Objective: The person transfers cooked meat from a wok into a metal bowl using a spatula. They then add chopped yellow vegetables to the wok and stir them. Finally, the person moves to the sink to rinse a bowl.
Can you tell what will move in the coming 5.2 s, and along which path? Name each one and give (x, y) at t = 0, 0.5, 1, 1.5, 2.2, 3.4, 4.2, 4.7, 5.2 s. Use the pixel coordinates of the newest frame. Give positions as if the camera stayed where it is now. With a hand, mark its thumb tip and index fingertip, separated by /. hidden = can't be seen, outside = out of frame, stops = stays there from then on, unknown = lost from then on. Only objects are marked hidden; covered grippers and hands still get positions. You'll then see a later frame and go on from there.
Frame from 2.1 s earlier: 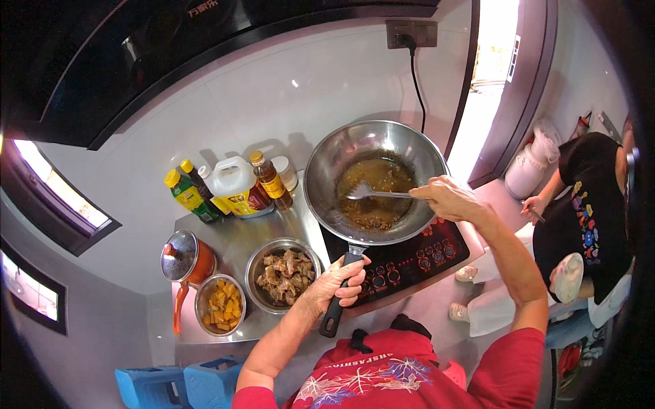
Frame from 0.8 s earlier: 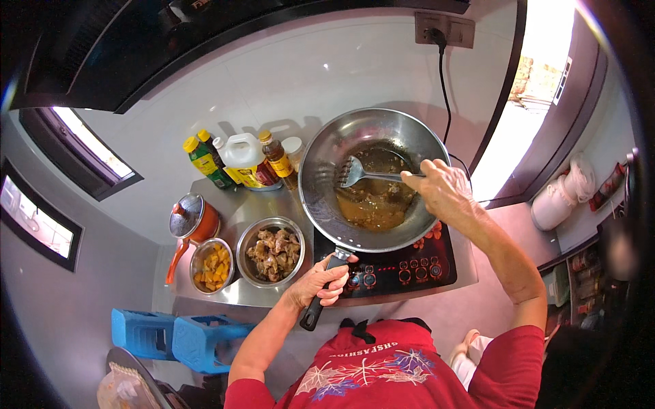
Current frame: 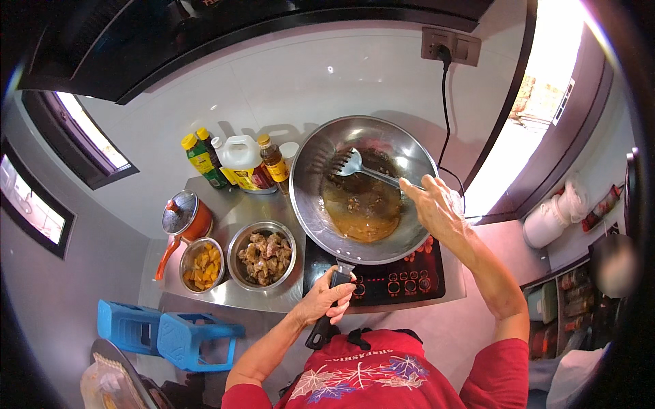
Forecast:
steel wok with black handle: (364, 190) (340, 204) (280, 232) (207, 243) (194, 239) (191, 246) (185, 242) (192, 244) (190, 246)
slotted metal spatula: (379, 175) (411, 218) (328, 202) (263, 230) (235, 214) (263, 234) (266, 254) (259, 253) (252, 249)
left hand: (352, 286)/(354, 279) (336, 303)/(335, 296) (296, 339)/(296, 329) (236, 336)/(239, 328) (218, 330)/(220, 323) (224, 335)/(225, 327) stops
right hand: (422, 198)/(405, 181) (462, 229)/(444, 218) (383, 218)/(360, 205) (314, 240)/(295, 231) (282, 224)/(265, 215) (312, 214)/(291, 220) (325, 250)/(301, 247) (318, 238)/(294, 240) (303, 228)/(286, 233)

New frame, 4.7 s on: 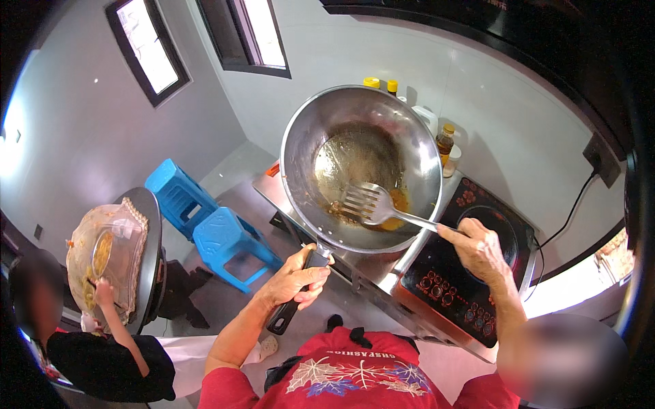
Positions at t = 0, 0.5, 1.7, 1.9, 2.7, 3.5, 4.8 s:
steel wok with black handle: (361, 170) (357, 170) (357, 163) (359, 160) (361, 158) (370, 156) (368, 154)
slotted metal spatula: (406, 218) (404, 210) (411, 218) (413, 219) (435, 228) (409, 210) (421, 242)
left hand: (330, 269)/(330, 262) (330, 265)/(329, 258) (335, 260)/(331, 253) (335, 258)/(331, 250) (337, 263)/(327, 253) (340, 265)/(331, 254) (321, 256)/(313, 245)
right hand: (460, 239)/(445, 228) (457, 223)/(443, 218) (454, 247)/(440, 234) (454, 241)/(439, 231) (471, 258)/(460, 241) (444, 244)/(432, 227) (442, 284)/(439, 259)

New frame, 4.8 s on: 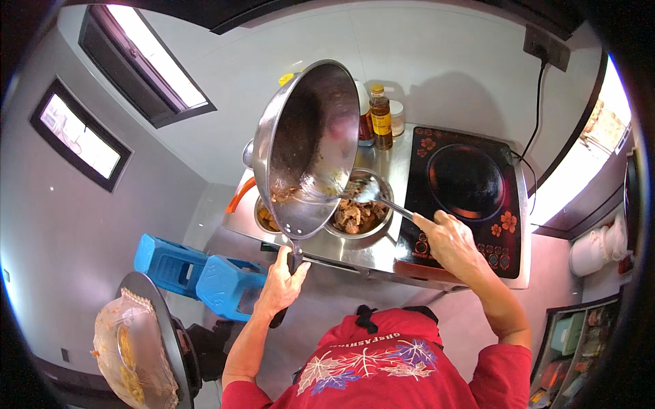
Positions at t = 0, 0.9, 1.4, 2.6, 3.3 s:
steel wok with black handle: (305, 150) (260, 169) (318, 160) (474, 162) (469, 162)
slotted metal spatula: (394, 208) (388, 177) (408, 171) (501, 186) (487, 194)
left hand: (307, 266)/(295, 258) (272, 278)/(267, 269) (297, 268)/(303, 257) (460, 218)/(476, 227) (370, 218)/(345, 224)
right hand: (435, 237)/(420, 215) (430, 207)/(415, 189) (460, 205)/(448, 188) (525, 206)/(520, 199) (513, 214)/(507, 194)

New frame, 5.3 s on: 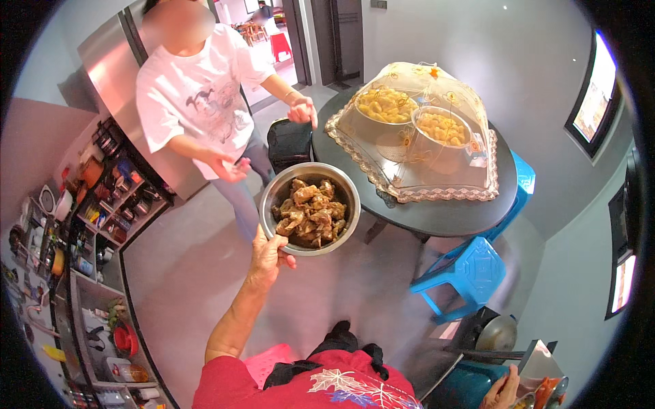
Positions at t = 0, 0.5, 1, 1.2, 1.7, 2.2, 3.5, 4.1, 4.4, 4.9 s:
steel bowl of cooked meat: (310, 209) (292, 183) hidden hidden hidden hidden hidden hidden hidden hidden
left hand: (284, 239)/(278, 224) (262, 211)/(257, 202) (292, 149)/(299, 151) (402, 231)/(396, 237) (500, 394)/(500, 379) (508, 395)/(502, 395) outside unknown
right hand: (503, 377)/(512, 365) (478, 345)/(482, 335) (439, 380)/(444, 378) (431, 408)/(436, 407) outside unknown

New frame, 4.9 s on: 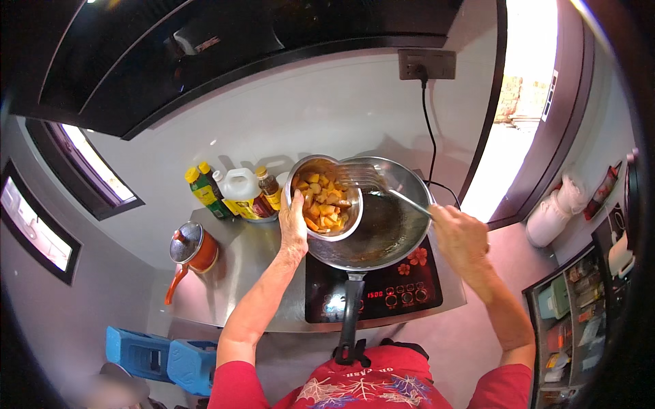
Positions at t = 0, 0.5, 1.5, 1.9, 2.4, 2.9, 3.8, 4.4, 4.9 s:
slotted metal spatula: (399, 196) (392, 192) (416, 213) (435, 225) (457, 211) (436, 219) (429, 224) (401, 203) (406, 219)
smaller steel bowl: (324, 198) (351, 196) (359, 183) (360, 184) (355, 189) (361, 193) (340, 191) (362, 188) (370, 178)
chopped yellow vegetables: (322, 203) (348, 204) (390, 222) (392, 219) (396, 217) (386, 216) stops
left hand: (299, 193)/(295, 182) (327, 184)/(322, 176) (332, 189)/(342, 164) (333, 194)/(343, 169) (325, 201)/(335, 175) (329, 209)/(342, 182) (310, 195)/(300, 178) (334, 198)/(329, 175) (339, 191)/(336, 167)
right hand: (438, 222)/(437, 211) (418, 210)/(414, 193) (445, 228)/(437, 210) (454, 234)/(453, 225) (477, 215)/(472, 206) (462, 222)/(451, 212) (460, 233)/(450, 220) (432, 231)/(427, 212) (432, 242)/(432, 241)

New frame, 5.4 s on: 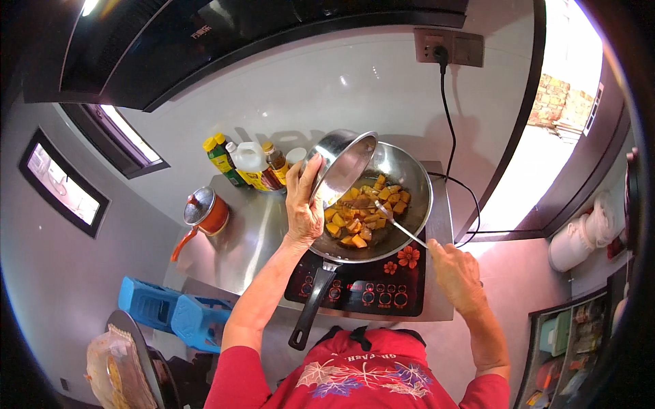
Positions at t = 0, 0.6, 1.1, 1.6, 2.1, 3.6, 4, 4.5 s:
slotted metal spatula: (404, 230) (410, 223) (395, 221) (383, 235) (398, 235) (377, 246) stops
smaller steel bowl: (341, 168) (343, 172) (340, 166) (353, 172) (332, 179) (259, 251) (264, 276) (259, 293)
chopped yellow vegetables: (363, 212) (363, 212) (363, 212) (368, 210) (362, 212) (331, 227) stops
left hand: (318, 182)/(318, 159) (316, 190)/(322, 167) (311, 179)/(305, 154) (327, 187)/(328, 166) (312, 195)/(310, 172) (231, 269)/(255, 257) (233, 289)/(259, 281) (226, 297)/(245, 290)
right hand: (436, 261)/(434, 250) (446, 250)/(443, 240) (420, 252)/(415, 249) (421, 261)/(420, 253) (432, 255)/(430, 243) (300, 308)/(260, 293) (308, 302)/(263, 288) (294, 319)/(265, 294)

